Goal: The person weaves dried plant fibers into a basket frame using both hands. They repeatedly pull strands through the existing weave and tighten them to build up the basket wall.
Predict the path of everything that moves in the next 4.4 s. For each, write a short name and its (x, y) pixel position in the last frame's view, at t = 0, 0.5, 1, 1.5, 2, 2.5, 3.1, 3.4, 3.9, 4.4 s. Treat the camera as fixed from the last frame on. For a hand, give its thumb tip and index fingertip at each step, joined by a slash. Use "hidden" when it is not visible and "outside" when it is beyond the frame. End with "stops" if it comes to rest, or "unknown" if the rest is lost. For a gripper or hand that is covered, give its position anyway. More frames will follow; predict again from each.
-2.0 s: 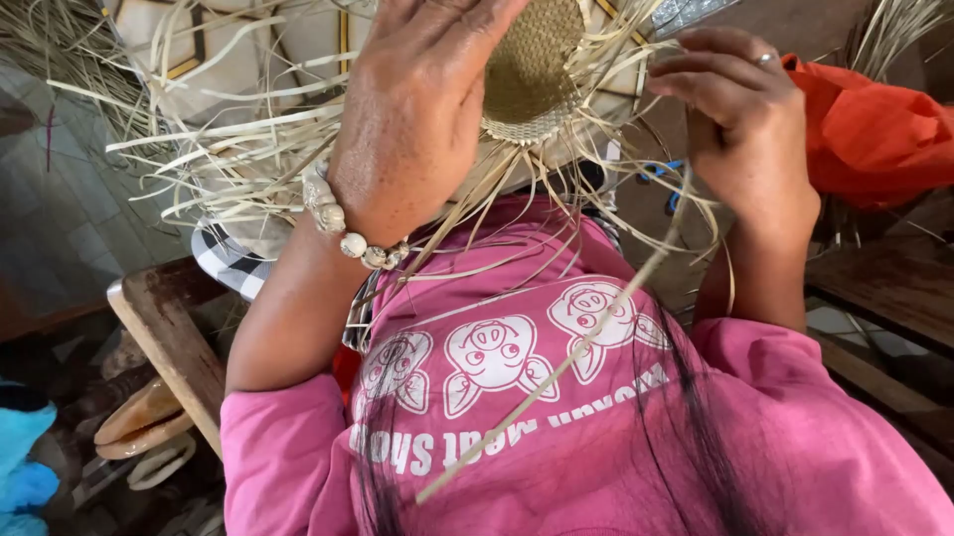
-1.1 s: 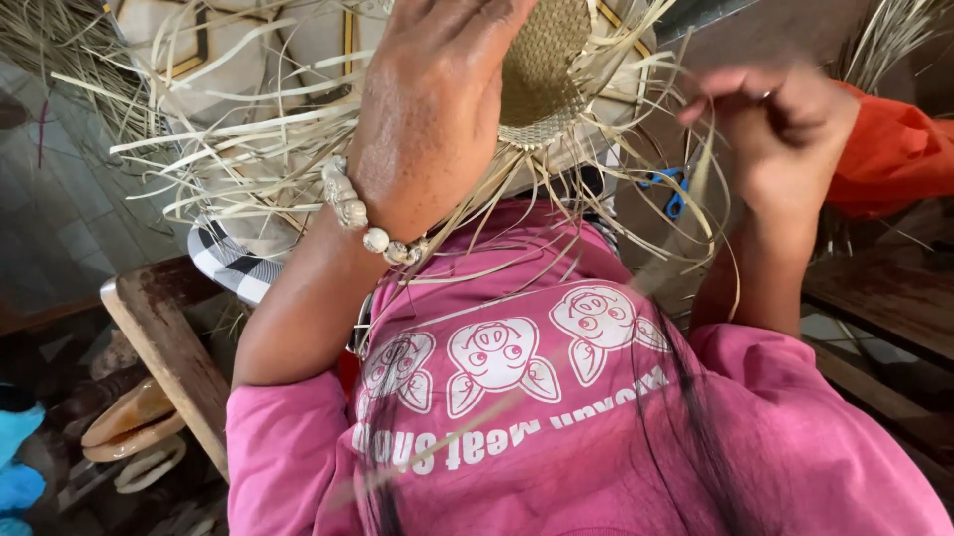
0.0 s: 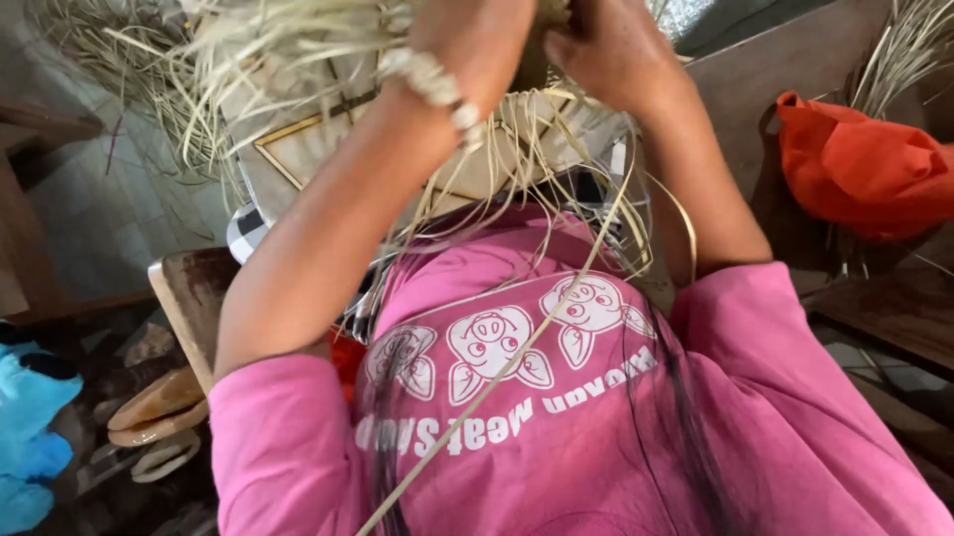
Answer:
woven straw basket with loose strands: (537, 30) (601, 46) (568, 37) (583, 43) (560, 40) (538, 44) (527, 54) (527, 56) (523, 50) (517, 27)
left hand: (471, 31)/(496, 30) (571, 55)/(612, 36) (548, 96)/(541, 92) (572, 101)/(560, 116) (569, 113)/(551, 88) (569, 110)/(546, 122) (546, 113)/(535, 142) (541, 118)/(536, 126) (536, 111)/(525, 137) (522, 100)/(515, 127)
right hand: (568, 41)/(574, 37) (585, 70)/(586, 15) (577, 65)/(580, 17) (667, 60)/(638, 59) (608, 73)/(601, 63) (580, 63)/(583, 90) (580, 87)/(582, 109) (580, 85)/(581, 107) (576, 73)/(575, 95) (566, 47)/(565, 73)

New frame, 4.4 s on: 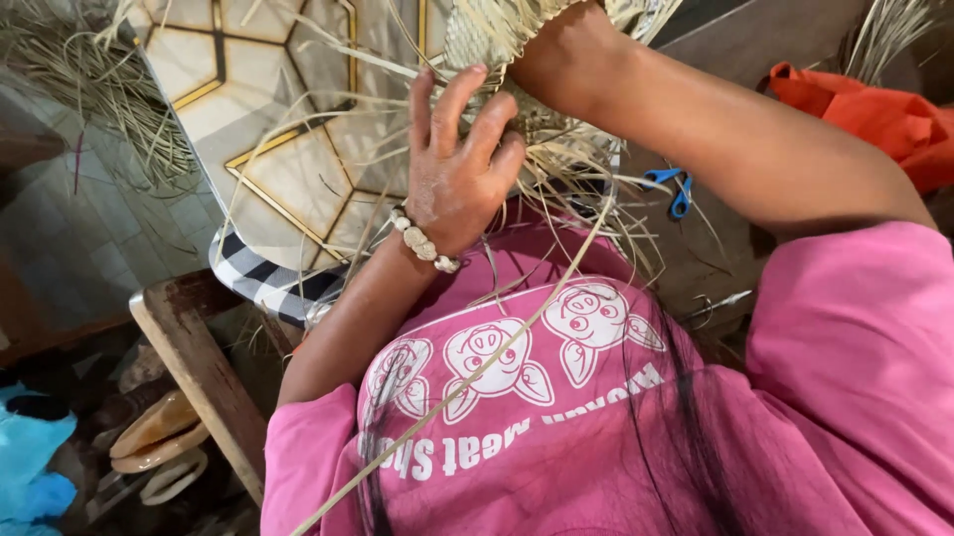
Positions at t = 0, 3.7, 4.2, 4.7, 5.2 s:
woven straw basket with loose strands: (495, 30) (393, 24) (389, 25) (382, 22) (371, 52)
left hand: (506, 114)/(502, 145) (328, 89)/(355, 68) (383, 65)/(374, 58) (379, 45)/(332, 32) (192, 25)/(198, 45)
right hand: (548, 43)/(548, 71) outside (465, 119)/outside (431, 68)/(417, 17) (451, 86)/(404, 70)

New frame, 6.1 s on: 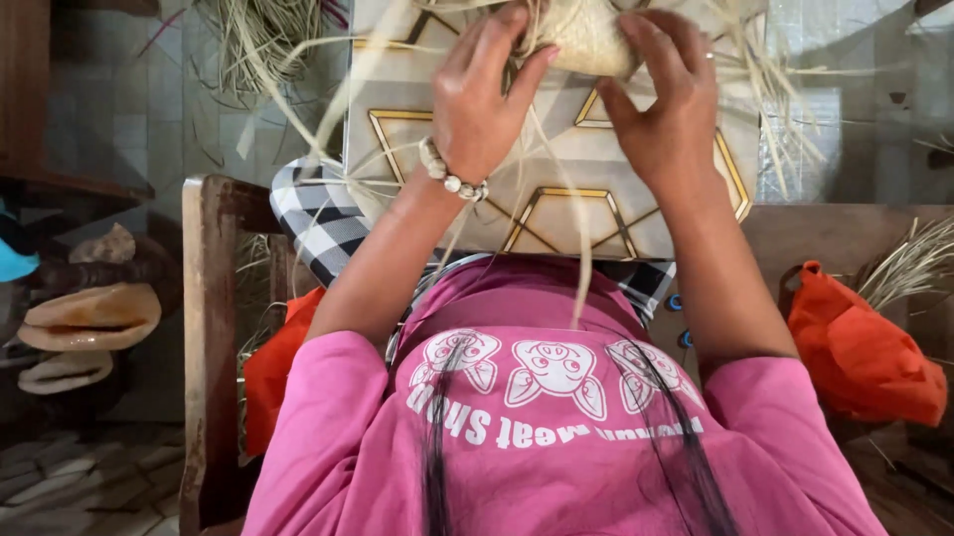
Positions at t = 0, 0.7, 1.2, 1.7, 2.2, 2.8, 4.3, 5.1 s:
woven straw basket with loose strands: (578, 36) (548, 31) (542, 24) (546, 31) (540, 30) (535, 32) (582, 34) (582, 41)
left hand: (554, 51)/(527, 31) (530, 77)/(539, 37) (537, 70)/(563, 50) (541, 85)/(560, 61) (524, 100)/(538, 53) (527, 90)/(536, 78) (520, 25)/outside (550, 148)/(564, 134)
right hand: (602, 80)/(621, 21) (587, 66)/(597, 46) (583, 70)/(599, 48) (583, 67)/(593, 68) (545, 119)/(551, 119) (527, 167)/(522, 169) (731, 102)/(736, 79) (628, 37)/(610, 21)

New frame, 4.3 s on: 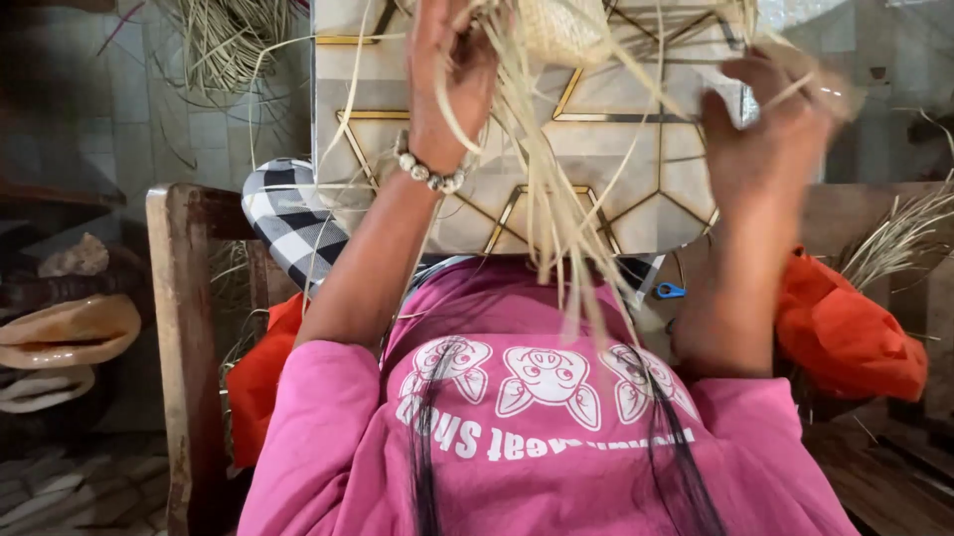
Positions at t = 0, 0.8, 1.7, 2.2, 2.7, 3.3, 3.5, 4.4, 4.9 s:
woven straw basket with loose strands: (555, 27) (555, 34) (580, 6) (570, 54) (525, 56) (507, 71) (514, 74) (530, 68) (531, 79)
left hand: (489, 19)/outside (528, 147)/(541, 132) (436, 32)/(437, 29) outside/(493, 29) unknown
right hand: (712, 93)/(717, 69) (603, 28)/(584, 11) (694, 22)/outside (627, 90)/(622, 83) (574, 93)/(577, 89) (551, 80)/(560, 54) (545, 84)/(576, 70) (511, 141)/(505, 112) (523, 178)/(494, 176)

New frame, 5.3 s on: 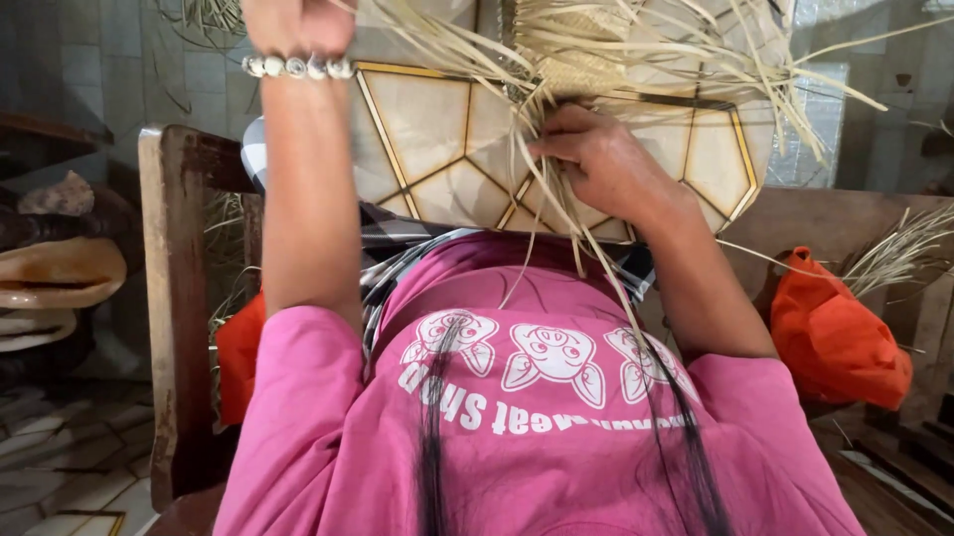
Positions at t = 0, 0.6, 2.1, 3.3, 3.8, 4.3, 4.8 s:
woven straw basket with loose strands: (574, 48) (582, 50) (600, 43) (603, 30) (602, 31) (597, 39) (583, 47)
right hand: (573, 161)/(528, 150) (605, 167)/(550, 160) (572, 119)/(571, 130) (611, 121)/(608, 90) (560, 114)/(581, 102) (572, 92)/(593, 60) (628, 106)/(621, 21)

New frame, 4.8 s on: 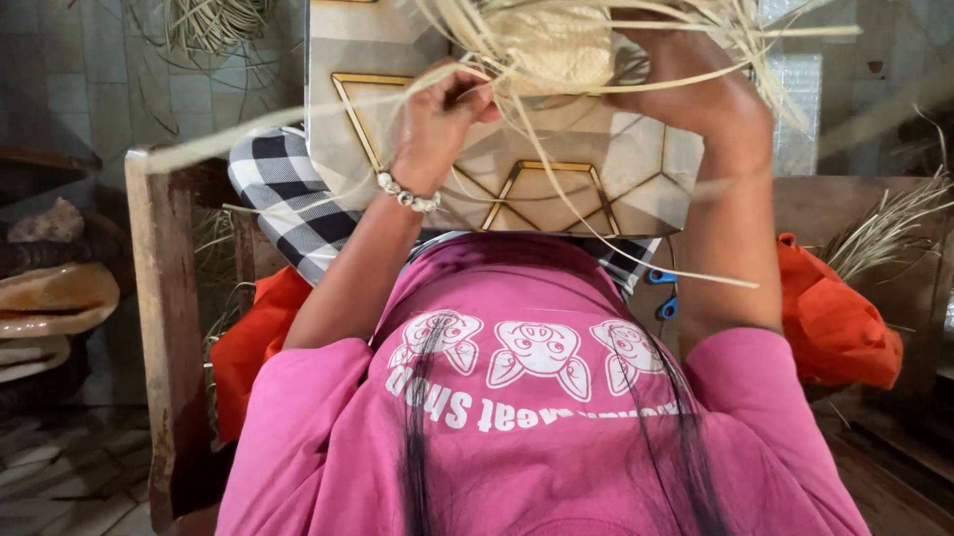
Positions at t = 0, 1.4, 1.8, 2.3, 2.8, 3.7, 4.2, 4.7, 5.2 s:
woven straw basket with loose strands: (555, 45) (543, 37) (548, 16) (545, 6) outside outside outside outside outside
left hand: (494, 93)/(492, 91) (491, 89)/(487, 68) (488, 95)/(498, 96) (500, 74)/(507, 67) (497, 58)/(469, 1) (485, 59)/(483, 56) (368, 71)/(372, 60) (304, 79)/(377, 84) outside
right hand: (602, 100)/(589, 18) (597, 28)/(596, 26) (535, 61)/(527, 63) (521, 63)/(511, 47) (510, 57)/(508, 60) (513, 42)/(499, 43) (541, 29)/(513, 28) (523, 11)/(527, 19) (529, 14)/(528, 20)

